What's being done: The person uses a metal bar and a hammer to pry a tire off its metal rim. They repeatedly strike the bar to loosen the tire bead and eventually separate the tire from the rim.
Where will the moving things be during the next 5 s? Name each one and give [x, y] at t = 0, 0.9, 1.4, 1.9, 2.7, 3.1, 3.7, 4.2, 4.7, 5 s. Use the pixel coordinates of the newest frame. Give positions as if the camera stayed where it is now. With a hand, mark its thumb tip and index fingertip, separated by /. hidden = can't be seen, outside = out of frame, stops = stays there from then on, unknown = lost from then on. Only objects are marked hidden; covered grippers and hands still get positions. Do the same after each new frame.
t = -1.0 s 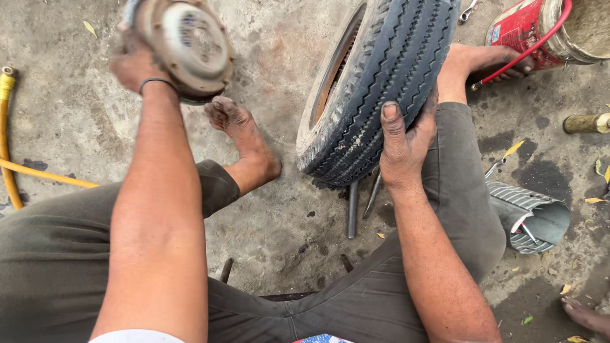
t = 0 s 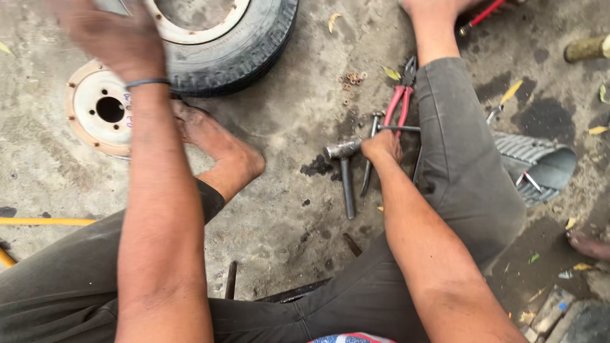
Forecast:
black rubber tire: [205, 33] [205, 33] [205, 33] [205, 33] [205, 33] [205, 33] [205, 33] [235, 20] [212, 36] outside
ring-shaped metal rim half: [195, 13] [195, 13] [232, 33] [222, 31] [209, 70] [132, 100] [46, 130] [35, 205] stops
metal pry bar: [370, 157] [343, 116] [354, 100] [338, 117] [319, 136] [288, 175] [320, 183] stops
left hand: outside [282, 55]/[258, 41] [288, 87]/[265, 65] [293, 89]/[266, 67] [285, 83]/[279, 71] [175, 115]/[168, 103] [117, 86]/[88, 87] [283, 110]/[252, 45] outside outside
right hand: [366, 139]/[378, 138] [375, 151]/[363, 142] [371, 140]/[370, 120] [310, 112]/[315, 105] [304, 147]/[314, 144] [288, 170]/[291, 166] [328, 145]/[332, 123] [325, 139]/[329, 118] [316, 123]/[325, 121] [317, 94]/[319, 88]

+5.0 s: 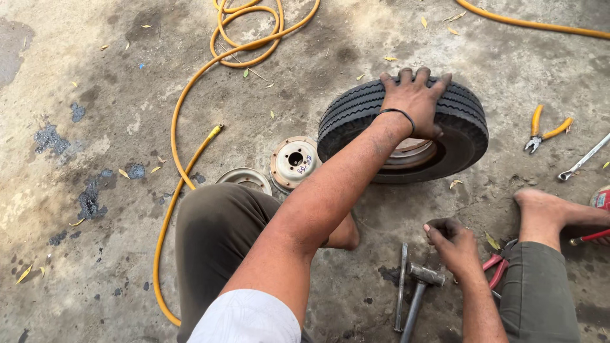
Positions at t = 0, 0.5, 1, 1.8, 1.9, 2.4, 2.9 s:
black rubber tire: [403, 129] [396, 147] [432, 166] [432, 166] [430, 166] [461, 174] [436, 173]
left hand: [442, 143]/[448, 77] [496, 112]/[474, 82] [462, 142]/[425, 100] [460, 141]/[431, 102] [464, 139]/[434, 103] [495, 156]/[461, 108] [442, 134]/[436, 121]
right hand: [427, 228]/[429, 226] [367, 195]/[373, 178] [458, 181]/[426, 162] [449, 187]/[411, 162] [447, 173]/[416, 158] [480, 156]/[452, 117] [455, 174]/[435, 165]

